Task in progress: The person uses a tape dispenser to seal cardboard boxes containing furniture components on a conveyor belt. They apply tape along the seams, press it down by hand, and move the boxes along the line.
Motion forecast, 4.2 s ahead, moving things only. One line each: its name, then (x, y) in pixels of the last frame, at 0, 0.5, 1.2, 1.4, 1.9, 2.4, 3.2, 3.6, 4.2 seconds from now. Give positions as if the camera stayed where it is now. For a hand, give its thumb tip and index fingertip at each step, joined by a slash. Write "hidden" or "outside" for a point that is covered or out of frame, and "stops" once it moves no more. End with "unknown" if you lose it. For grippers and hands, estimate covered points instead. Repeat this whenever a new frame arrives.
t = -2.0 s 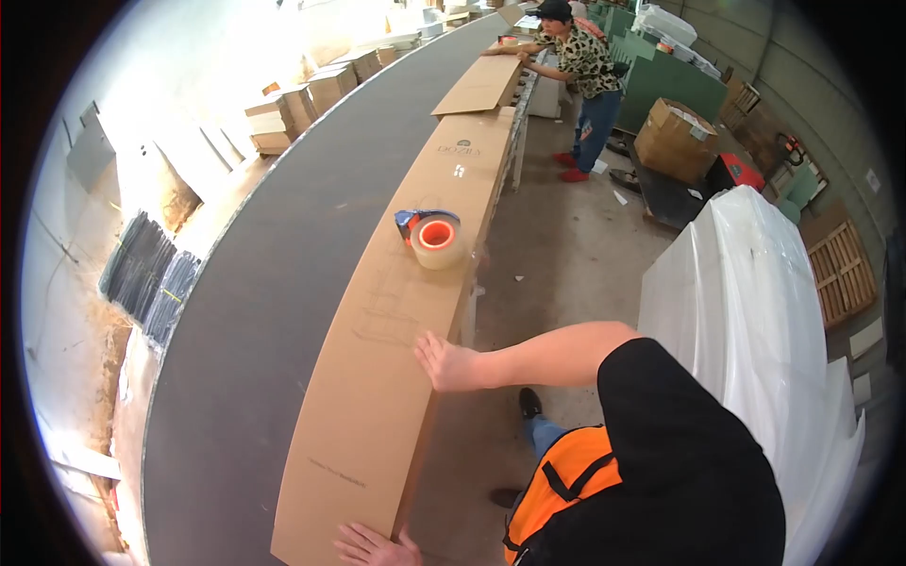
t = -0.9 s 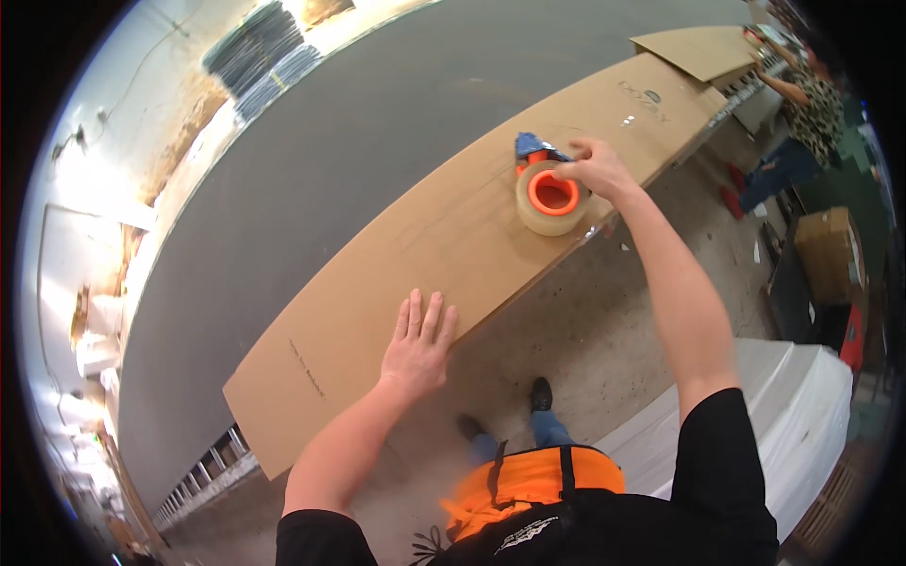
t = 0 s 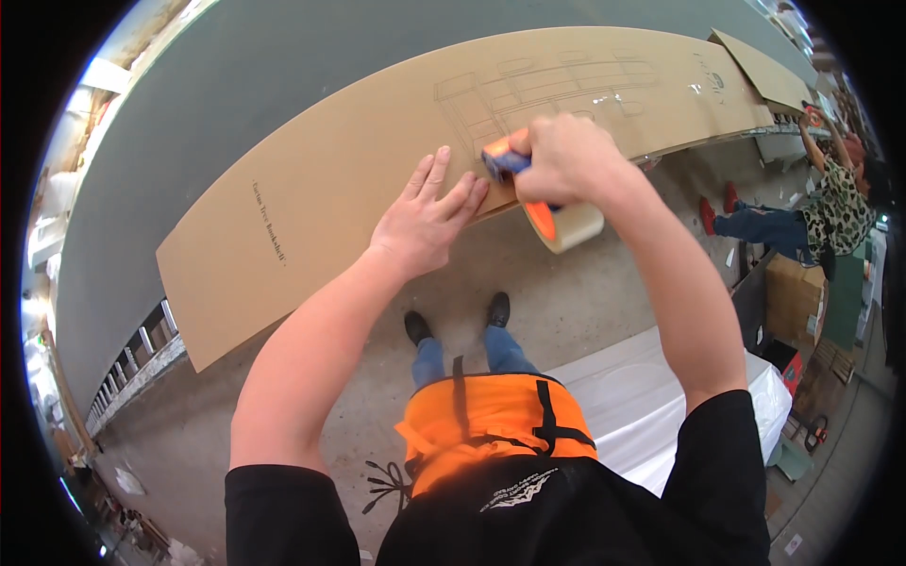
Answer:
blue and orange tape dispenser: (545, 198) (527, 217) (626, 288) (664, 167) (622, 236) (587, 220) (594, 323) (558, 298) (713, 223)
long Dozily cardboard box: (474, 134) (489, 121) (517, 108) (513, 115) (512, 117) (510, 112) (519, 98) (501, 108) (502, 108)
left hand: (449, 233)/(486, 183) (433, 236)/(468, 186) (532, 191)/(553, 131) (520, 191)/(542, 134) (519, 192)/(545, 135) (577, 179)/(565, 116) (438, 232)/(434, 150) (304, 294)/(273, 235) (287, 313)/(257, 255)
right hand: (540, 182)/(539, 172) (518, 254)/(524, 236) (619, 301)/(630, 266) (657, 169)/(658, 138) (619, 247)/(614, 229) (579, 256)/(579, 219) (578, 348)/(587, 318) (550, 307)/(584, 248) (714, 228)/(729, 236)

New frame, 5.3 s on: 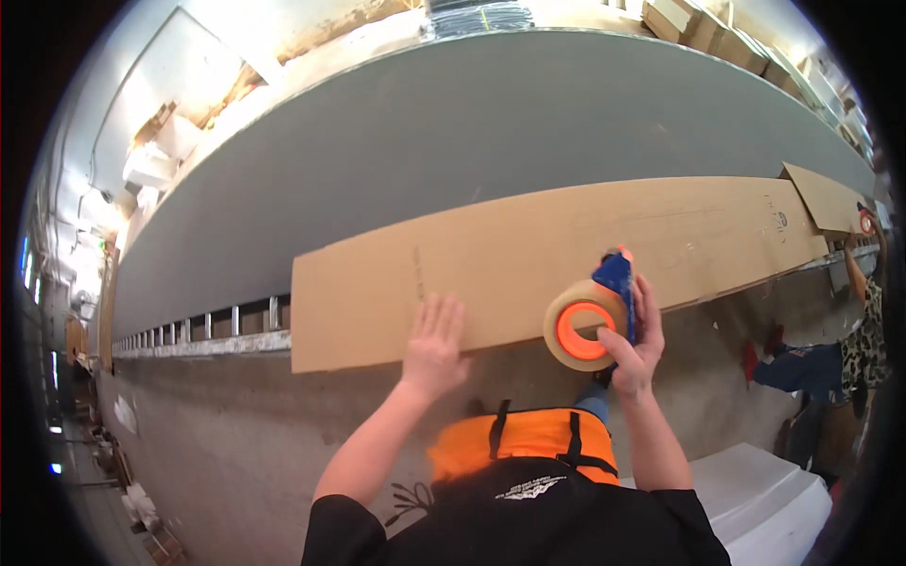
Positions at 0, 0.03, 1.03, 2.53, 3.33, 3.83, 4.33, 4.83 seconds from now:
blue and orange tape dispenser: (593, 314) (564, 328) (449, 305) (449, 305) (371, 347) (376, 390) (410, 415) (536, 434)
long Dozily cardboard box: (566, 255) (557, 260) (486, 280) (543, 264) (511, 274) (490, 287) (526, 277) (542, 264)
left hand: (464, 373)/(460, 318) (445, 374)/(435, 322) (379, 377)/(374, 351) (359, 393)/(368, 364) (375, 384)/(366, 344) (375, 378)/(347, 332) (377, 382)/(381, 343) (503, 357)/(524, 311)
right hand: (609, 330)/(642, 275) (587, 341)/(619, 284) (418, 361)/(404, 337) (380, 378)/(384, 384) (368, 354)/(386, 301) (369, 393)/(380, 375) (391, 417)/(401, 399) (529, 444)/(538, 423)

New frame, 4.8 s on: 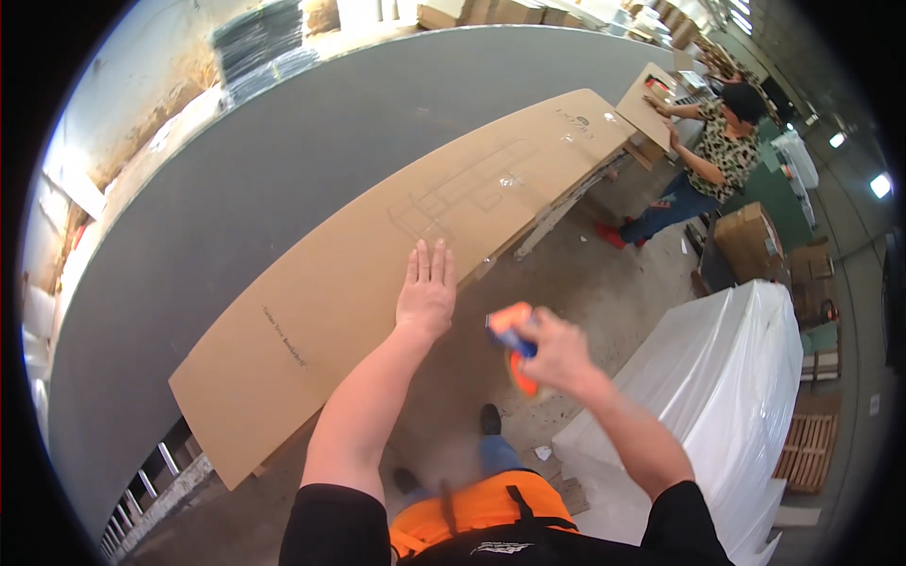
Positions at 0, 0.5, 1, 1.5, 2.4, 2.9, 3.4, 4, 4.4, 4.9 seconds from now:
blue and orange tape dispenser: (518, 345) (515, 294) (493, 311) (596, 267) (483, 275) (391, 326) (372, 351) (373, 356) (378, 352) (347, 368)
long Dozily cardboard box: (425, 233) (409, 241) (416, 223) (434, 211) (366, 264) (366, 264) (366, 264) (366, 264) (362, 262) (352, 275)
left hand: (441, 312)/(440, 258) (436, 310)/(439, 261) (475, 279)/(454, 228) (472, 277)/(441, 224) (262, 438)/(269, 439) (217, 479)/(226, 486) (228, 482)/(234, 489) (237, 485)/(243, 486) (229, 485)/(231, 479) (218, 457)/(200, 478)
right hand: (518, 359)/(513, 337) (516, 299)/(509, 287) (502, 340)/(498, 321) (587, 291)/(599, 253) (526, 271)/(482, 277) (439, 313)/(383, 331) (414, 339)/(369, 351) (416, 352)/(365, 363) (421, 345)/(364, 361) (395, 371)/(349, 373)

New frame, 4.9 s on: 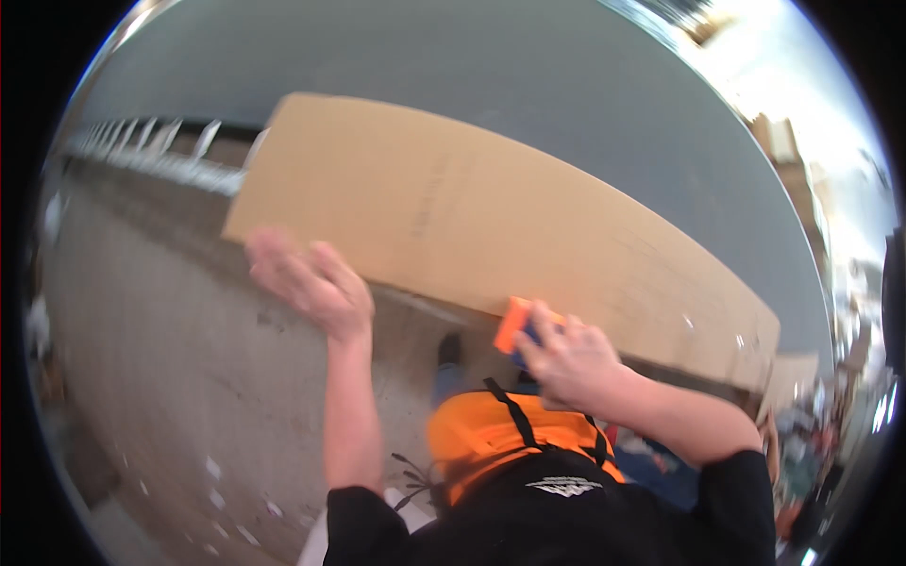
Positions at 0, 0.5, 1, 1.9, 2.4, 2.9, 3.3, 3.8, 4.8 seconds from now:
blue and orange tape dispenser: (524, 333) (578, 342) (625, 357) (684, 380) (720, 384) (729, 389) (742, 405) (737, 396) (692, 441)
long Dozily cardboard box: (559, 241) (528, 253) (530, 246) (551, 237) (552, 227) (549, 229) (544, 223) (532, 225) (560, 236)
left hand: (327, 258)/(280, 252) (387, 242)/(384, 198) (560, 338)/(585, 297) (645, 353)/(668, 319) (640, 349)/(666, 314) (695, 363)/(711, 341) (693, 365)/(712, 342) (701, 365)/(721, 366) (665, 369)/(701, 340)
right hand: (553, 380)/(524, 339) (568, 373)/(562, 348) (609, 376)/(614, 358) (664, 389)/(674, 376) (704, 394)/(711, 376) (714, 396)/(724, 379) (730, 410)/(737, 397) (724, 398)/(729, 392) (688, 466)/(694, 443)

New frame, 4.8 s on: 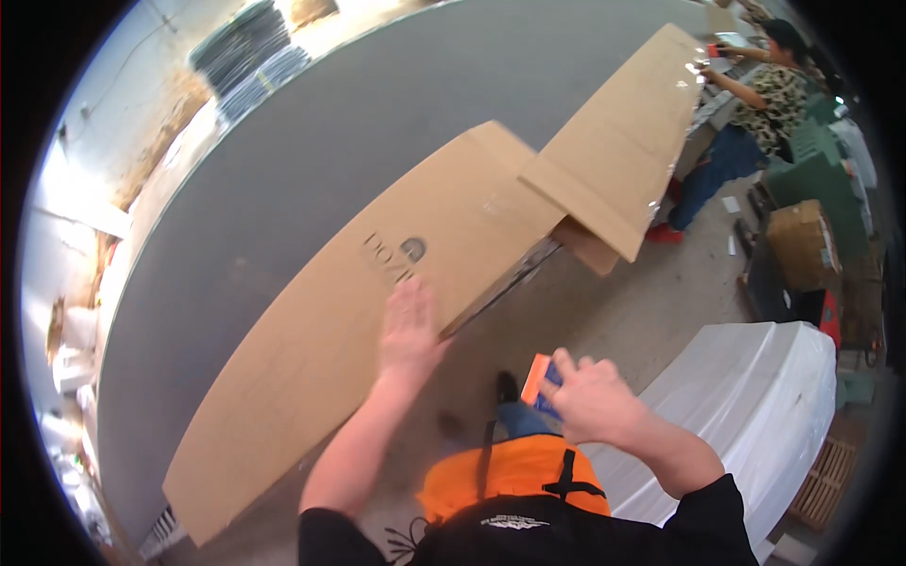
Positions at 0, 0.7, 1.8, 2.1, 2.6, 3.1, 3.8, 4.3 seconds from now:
blue and orange tape dispenser: (546, 388) (298, 499) (355, 456) (279, 519) (246, 540) (236, 539) (215, 557) (208, 562)
long Dozily cardboard box: (326, 333) (255, 428) (289, 377) (280, 385) (233, 466) (236, 441) (210, 499) (203, 506)
left hand: (449, 346)/(426, 290) (253, 515)/(214, 494) (239, 527)/(207, 505) (240, 540)/(210, 505) (236, 526)/(233, 507) (264, 487)/(272, 474) (227, 534)/(226, 525) (226, 530)/(226, 525)
right hand: (574, 417)/(555, 384) (302, 512)/(289, 463) (358, 469)/(362, 439) (282, 527)/(287, 498) (248, 544)/(248, 522) (239, 544)/(240, 521) (218, 563)/(219, 546) outside/(211, 552)

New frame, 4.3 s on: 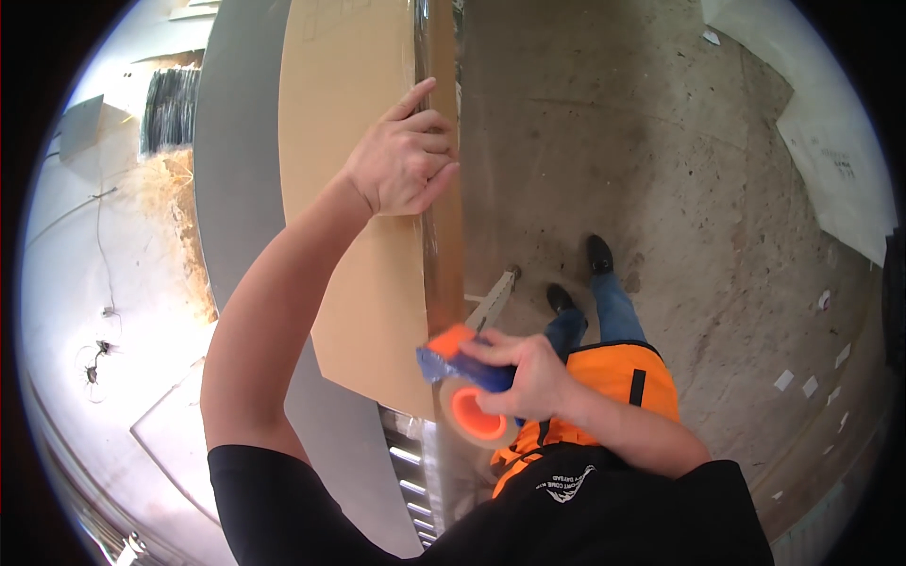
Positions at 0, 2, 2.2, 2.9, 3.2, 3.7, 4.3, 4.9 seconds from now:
blue and orange tape dispenser: (471, 388) (406, 379) (480, 379) (530, 319) (629, 282) (710, 203) (626, 87) (343, 166)
long Dozily cardboard box: (354, 92) (328, 236) (332, 251) (332, 232) (349, 186) (348, 98) (343, 68) (342, 147)
left hand: (450, 167)/(446, 168) (469, 336)/(393, 367) (472, 348)/(400, 374) (455, 370)/(388, 371) (464, 340)/(383, 351) (440, 271)/(370, 291) (451, 290)/(368, 301) (451, 263)/(375, 260)
right hand: (481, 398)/(465, 343) (386, 388)/(379, 364) (485, 396)/(469, 367) (517, 356)/(505, 340) (642, 305)/(637, 279) (710, 212)/(709, 171) (640, 85)/(613, 46) (346, 157)/(296, 145)

